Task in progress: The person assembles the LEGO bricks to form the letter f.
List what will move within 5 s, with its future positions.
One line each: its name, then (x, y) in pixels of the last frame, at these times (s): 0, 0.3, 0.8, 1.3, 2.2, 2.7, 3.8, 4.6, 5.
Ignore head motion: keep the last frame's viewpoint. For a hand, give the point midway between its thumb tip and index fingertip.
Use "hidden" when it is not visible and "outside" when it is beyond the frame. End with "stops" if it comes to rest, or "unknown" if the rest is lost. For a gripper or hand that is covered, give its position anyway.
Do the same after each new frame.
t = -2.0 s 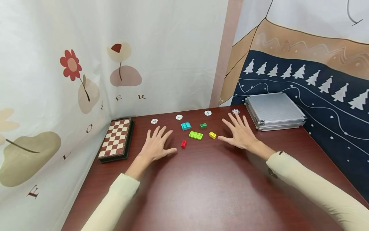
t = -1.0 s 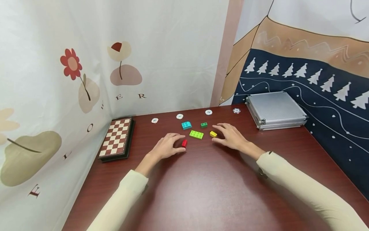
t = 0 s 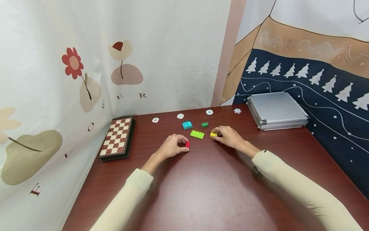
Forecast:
small yellow LEGO brick: (213, 135) (214, 135) (213, 137) (213, 139) (205, 137) (197, 138) (190, 145) stops
right hand: (207, 135) (207, 137) (208, 136) (207, 139) (199, 139) (190, 140) (183, 146) stops

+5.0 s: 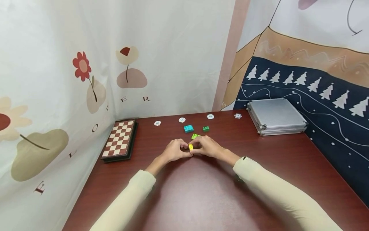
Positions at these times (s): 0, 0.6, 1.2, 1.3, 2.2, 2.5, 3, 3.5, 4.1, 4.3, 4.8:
long lime green LEGO brick: (195, 136) (195, 136) (195, 136) (195, 136) (198, 137) (198, 139) (199, 138) (197, 140) (196, 144) stops
right hand: (184, 149) (185, 146) (194, 133) (193, 133) (192, 138) (193, 140) (194, 139) (192, 141) (190, 145) stops

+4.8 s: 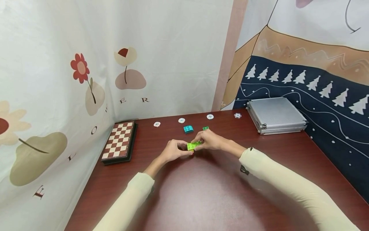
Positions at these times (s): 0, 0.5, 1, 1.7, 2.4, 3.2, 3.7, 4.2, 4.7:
right hand: (188, 147) (186, 147) (187, 148) (186, 148) (186, 148) (200, 128) (203, 125) (203, 129) (202, 129)

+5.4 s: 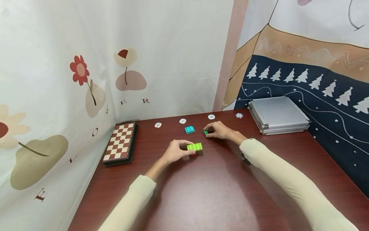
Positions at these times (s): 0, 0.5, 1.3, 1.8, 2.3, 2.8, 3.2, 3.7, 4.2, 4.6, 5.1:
small dark green LEGO brick: (206, 132) (206, 137) (202, 136) (195, 142) (193, 145) stops
right hand: (201, 133) (200, 139) (195, 138) (189, 144) (187, 146) (186, 147) (186, 147) (186, 148) (191, 135) (193, 128) (187, 128)

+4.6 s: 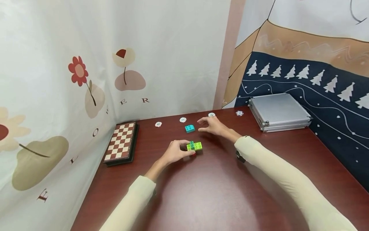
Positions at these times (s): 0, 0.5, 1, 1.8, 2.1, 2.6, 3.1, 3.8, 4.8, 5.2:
turquoise LEGO brick: (190, 128) (190, 128) (189, 128) (193, 130) (197, 132) (197, 129) (193, 133) (195, 139) stops
right hand: (193, 127) (187, 127) (183, 128) (187, 131) (191, 133) (192, 130) (188, 135) (190, 140) (189, 143) (189, 143)

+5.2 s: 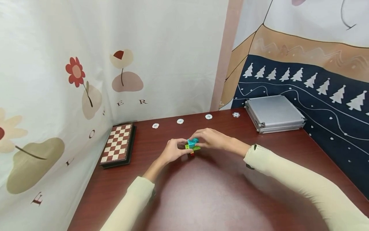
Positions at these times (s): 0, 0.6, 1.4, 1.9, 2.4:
small red LEGO brick: (192, 154) (192, 154) (196, 157) (200, 152) (200, 145)
small yellow LEGO brick: (192, 152) (192, 152) (195, 153) (199, 147) (199, 141)
long lime green LEGO brick: (193, 148) (193, 148) (196, 148) (200, 143) (200, 138)
turquoise LEGO brick: (193, 142) (193, 142) (196, 141) (199, 136) (200, 131)
left hand: (187, 147) (186, 147) (188, 144) (191, 139) (191, 134)
right hand: (187, 145) (187, 145) (192, 141) (196, 136) (197, 133)

